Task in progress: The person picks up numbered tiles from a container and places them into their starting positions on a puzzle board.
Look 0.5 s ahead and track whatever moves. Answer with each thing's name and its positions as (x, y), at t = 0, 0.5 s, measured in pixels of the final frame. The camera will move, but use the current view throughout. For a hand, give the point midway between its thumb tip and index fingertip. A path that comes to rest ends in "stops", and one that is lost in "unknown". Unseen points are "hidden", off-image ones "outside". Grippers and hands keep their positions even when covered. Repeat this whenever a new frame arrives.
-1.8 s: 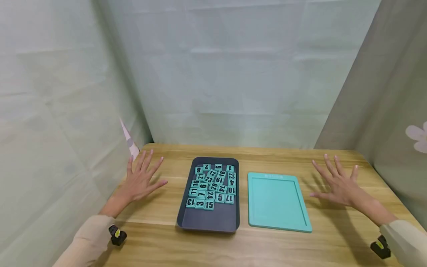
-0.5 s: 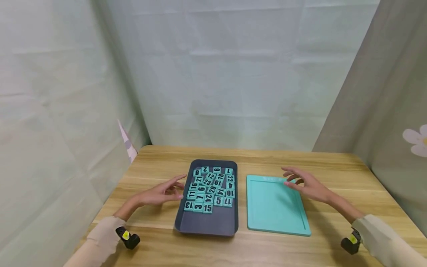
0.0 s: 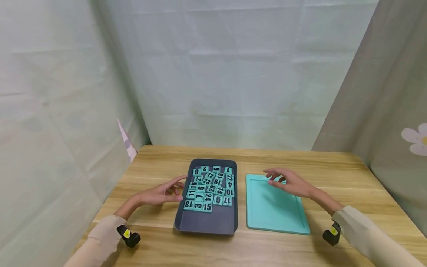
right hand: (259, 177) (229, 168)

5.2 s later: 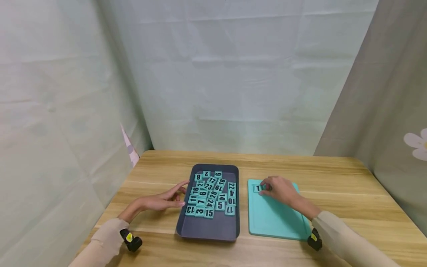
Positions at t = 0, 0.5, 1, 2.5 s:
right hand: (254, 191) (248, 190) (244, 189) (199, 179)

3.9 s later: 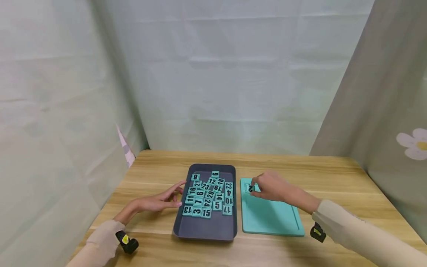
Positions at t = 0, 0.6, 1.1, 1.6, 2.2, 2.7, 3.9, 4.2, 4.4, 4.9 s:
teal number 2 tile: (252, 188) (259, 201) (260, 201) (258, 202) (259, 202) (260, 191) (258, 187) stops
right hand: (244, 192) (253, 203) (255, 200) (254, 204) (253, 203) (257, 193) (252, 190) (253, 190) (253, 190) (240, 211)

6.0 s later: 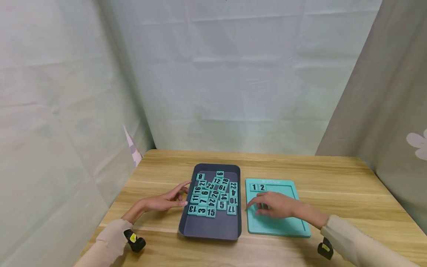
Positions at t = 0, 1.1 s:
right hand: (245, 212) (230, 184)

